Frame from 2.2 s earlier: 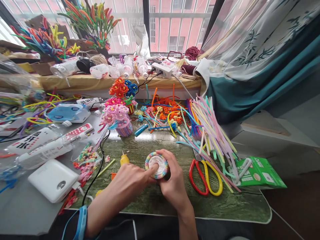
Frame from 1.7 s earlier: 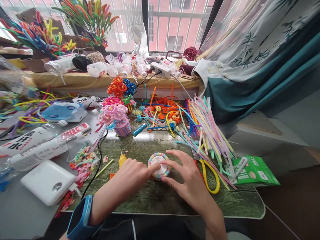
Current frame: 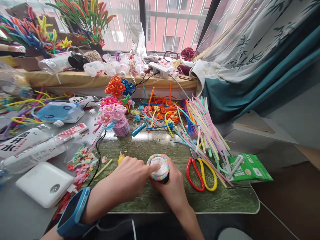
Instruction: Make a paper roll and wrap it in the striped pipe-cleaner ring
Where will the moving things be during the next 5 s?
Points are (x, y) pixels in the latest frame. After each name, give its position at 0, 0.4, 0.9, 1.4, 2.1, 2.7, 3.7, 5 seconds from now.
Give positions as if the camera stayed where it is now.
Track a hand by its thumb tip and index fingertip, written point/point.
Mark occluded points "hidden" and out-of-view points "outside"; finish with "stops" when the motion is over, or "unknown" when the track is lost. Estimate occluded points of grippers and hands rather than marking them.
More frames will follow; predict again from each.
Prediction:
left hand: (144, 174)/(153, 173) (144, 176)/(151, 176) (146, 177)/(148, 181) (143, 186)/(152, 178) (146, 180)/(156, 172) (150, 178)/(152, 175) (154, 179)/(161, 166) (158, 179)/(157, 172)
right hand: (151, 176)/(159, 157) (151, 178)/(159, 158) (150, 179)/(158, 158) (152, 180)/(156, 155) (160, 167)/(157, 153) (157, 167)/(155, 153) (148, 181)/(154, 156) (163, 176)/(164, 154)

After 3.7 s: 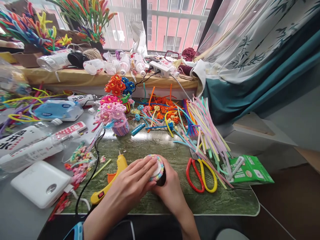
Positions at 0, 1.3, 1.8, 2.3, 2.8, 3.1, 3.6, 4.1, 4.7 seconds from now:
striped pipe-cleaner ring with white paper roll: (154, 168) (160, 166) (161, 163) (160, 159) (159, 161) (159, 165) (159, 169) stops
left hand: (153, 180)/(160, 167) (158, 180)/(156, 173) (157, 175)/(157, 170) (161, 170)/(159, 162) (157, 168)/(159, 157) (150, 176)/(156, 167) (147, 177)/(152, 173) (147, 176)/(151, 173) (146, 171)/(151, 174)
right hand: (147, 182)/(153, 157) (163, 176)/(163, 154) (163, 172)/(164, 152) (163, 172)/(160, 156) (160, 173)/(159, 155) (159, 182)/(160, 150) (155, 186)/(159, 153) (153, 181)/(156, 160) (152, 180)/(154, 160)

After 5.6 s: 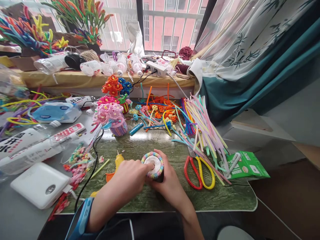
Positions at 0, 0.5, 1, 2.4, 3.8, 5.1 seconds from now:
striped pipe-cleaner ring with white paper roll: (153, 165) (153, 166) (153, 166) (157, 161) (152, 162) (153, 153)
left hand: (138, 175)/(146, 174) (142, 176)/(148, 170) (157, 179)/(162, 167) (132, 162)/(137, 148) (144, 171)/(144, 148) unknown
right hand: (147, 179)/(154, 152) (145, 177)/(155, 155) (147, 176)/(154, 155) (145, 173)/(155, 151) (138, 177)/(150, 150) unknown

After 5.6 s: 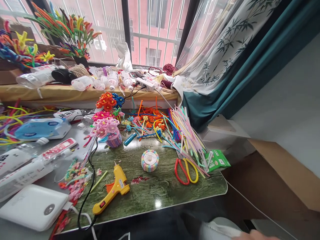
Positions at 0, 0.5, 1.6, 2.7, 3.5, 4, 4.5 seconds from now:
light green pipe cleaner: hidden hidden hidden hidden hidden (178, 112) (174, 86)

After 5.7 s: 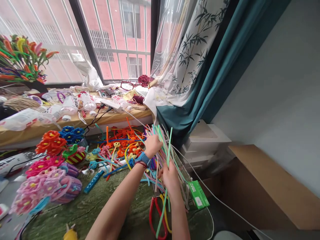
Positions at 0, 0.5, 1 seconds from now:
light green pipe cleaner: (166, 181) (165, 183) (164, 188)
light green pipe cleaner: (164, 148) (155, 140) (107, 227)
left hand: (162, 140)/(159, 138) (150, 121)/(149, 124) (117, 185)/(115, 186)
right hand: (163, 161)/(162, 156) (161, 161)/(160, 159) (156, 175)/(155, 165)

